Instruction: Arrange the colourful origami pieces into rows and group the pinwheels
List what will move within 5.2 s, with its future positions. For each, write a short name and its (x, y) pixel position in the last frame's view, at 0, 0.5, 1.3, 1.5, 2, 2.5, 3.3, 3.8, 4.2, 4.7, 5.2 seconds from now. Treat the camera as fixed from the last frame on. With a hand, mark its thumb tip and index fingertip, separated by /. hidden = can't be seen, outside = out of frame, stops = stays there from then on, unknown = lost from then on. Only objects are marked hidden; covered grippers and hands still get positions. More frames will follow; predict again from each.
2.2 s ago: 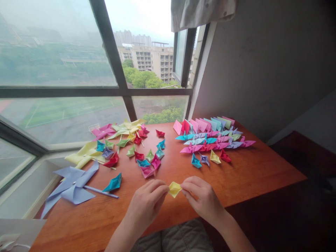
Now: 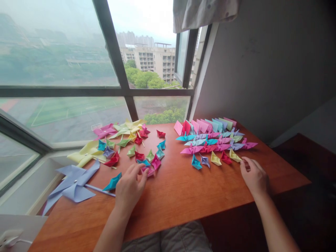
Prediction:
pink paper boat: (150, 171) (150, 172) (156, 174) (156, 175) (169, 171) (248, 155) (244, 155) (243, 153) (242, 153) (244, 154) (244, 155)
left hand: (145, 170)/(144, 166) (145, 174)/(147, 173) (151, 177)/(155, 175) (153, 178)/(157, 177) (151, 176)/(154, 168) (154, 177)/(158, 173) stops
right hand: (243, 162)/(242, 158) (246, 162)/(245, 158) (165, 181)/(159, 175) (164, 179)/(158, 176) (180, 176)/(176, 175) (257, 160)/(255, 157) (250, 160)/(250, 157) (243, 161)/(242, 157) (242, 162)/(240, 159) (248, 161)/(247, 157) (250, 160)/(249, 156)

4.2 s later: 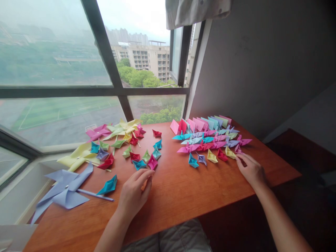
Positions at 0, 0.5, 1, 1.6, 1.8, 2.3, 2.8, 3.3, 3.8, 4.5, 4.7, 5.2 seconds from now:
magenta paper boat: (152, 162) (152, 162) (152, 162) (152, 162) (152, 162) (152, 162) (152, 162) (152, 165) (154, 170) (166, 184) (168, 186) (214, 165)
left hand: (150, 178)/(155, 174) (150, 178)/(155, 175) (150, 178)/(155, 174) (150, 178)/(155, 175) (150, 178)/(155, 175) (134, 171)/(137, 167) (142, 174)/(145, 167) (143, 176)/(147, 170) (146, 178)/(151, 170) (158, 186)/(164, 182) (158, 186)/(164, 187) (156, 184)/(162, 180)
right hand: (238, 159)/(235, 156) (243, 158)/(242, 154) (245, 156)/(244, 153) (247, 156)/(246, 153) (247, 156)/(246, 153) (251, 159)/(249, 154) (196, 174)/(191, 170) (153, 175)/(153, 170) (159, 175)/(158, 178) (176, 183)/(170, 182) (177, 185)/(172, 185) (226, 174)/(223, 171)

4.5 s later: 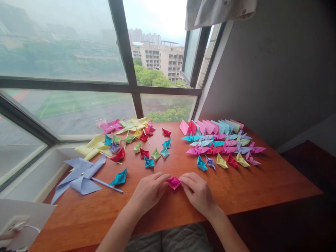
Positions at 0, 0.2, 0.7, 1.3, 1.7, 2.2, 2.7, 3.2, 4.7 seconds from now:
magenta paper boat: (174, 183) (176, 184) (227, 169) (261, 158) (263, 159) (262, 159) (260, 158) (259, 157) (263, 160)
right hand: (184, 183)/(178, 181) (185, 185)/(180, 184) (238, 180)/(235, 176) (270, 166)/(267, 162) (271, 166)/(269, 163) (271, 166)/(269, 163) (264, 165)/(262, 161) (262, 165)/(258, 161) (273, 169)/(272, 165)

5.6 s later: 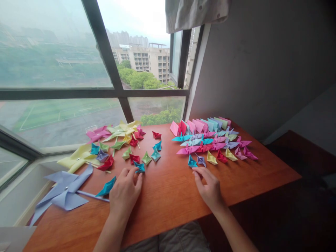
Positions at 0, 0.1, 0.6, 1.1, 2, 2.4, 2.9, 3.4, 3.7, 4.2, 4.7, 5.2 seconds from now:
small teal paper boat: (140, 167) (140, 169) (141, 170) (156, 179) (260, 147) (256, 151) stops
left hand: (139, 174)/(139, 169) (140, 175)/(140, 172) (136, 173)/(135, 165) (148, 181)/(153, 180) (152, 183)/(156, 178) stops
right hand: (198, 173)/(193, 170) (190, 175)/(185, 172) (166, 179)/(160, 174) (167, 179)/(161, 174) (269, 154)/(267, 151) (263, 156)/(261, 153) (263, 156)/(261, 154) (262, 156)/(261, 153) (262, 156)/(261, 153) (262, 155)/(261, 153) (272, 157)/(269, 152) (197, 178)/(191, 174)

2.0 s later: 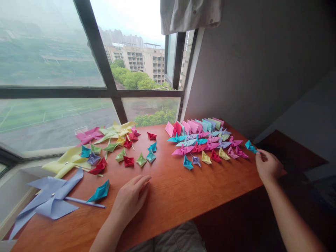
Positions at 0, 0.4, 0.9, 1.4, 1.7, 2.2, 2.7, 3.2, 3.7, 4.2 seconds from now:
left hand: (147, 185)/(151, 180) (147, 186)/(152, 181) (148, 185)/(152, 181) (148, 185)/(151, 182) (148, 186)/(151, 182) (148, 185)/(152, 182) (147, 185)/(151, 183) (146, 185)/(151, 182) (142, 182)/(146, 178) (90, 197)/(91, 188)
right hand: (259, 153)/(257, 151) (254, 155)/(252, 152) (254, 155)/(252, 153) (253, 155)/(251, 152) (252, 155)/(251, 152) (253, 154)/(252, 152) (261, 155)/(258, 151) (192, 178)/(186, 175) (181, 180)/(175, 177) (181, 180)/(175, 178)

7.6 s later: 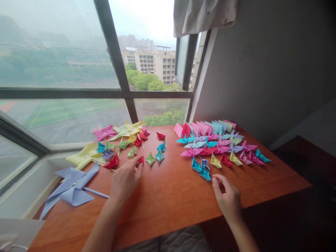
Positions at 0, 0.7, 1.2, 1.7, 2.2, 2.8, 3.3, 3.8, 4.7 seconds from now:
teal paper boat: (205, 174) (205, 174) (205, 174) (205, 174) (205, 174) (205, 174) (205, 174) (201, 171) (205, 163)
lavender paper boat: (205, 163) (205, 163) (205, 163) (205, 163) (205, 162) (206, 161) (190, 163) (183, 170) (183, 170)
left hand: (140, 164)/(141, 158) (141, 167)/(142, 163) (141, 167)/(142, 163) (142, 168)/(142, 167) (142, 169)/(143, 169) stops
right hand: (214, 181)/(213, 178) (214, 180)/(212, 177) (214, 180)/(212, 177) (214, 177)/(213, 174) (213, 169)/(211, 168) (209, 166)/(210, 171) (198, 172)/(199, 179) (197, 178)/(202, 181) (209, 169)/(207, 167)

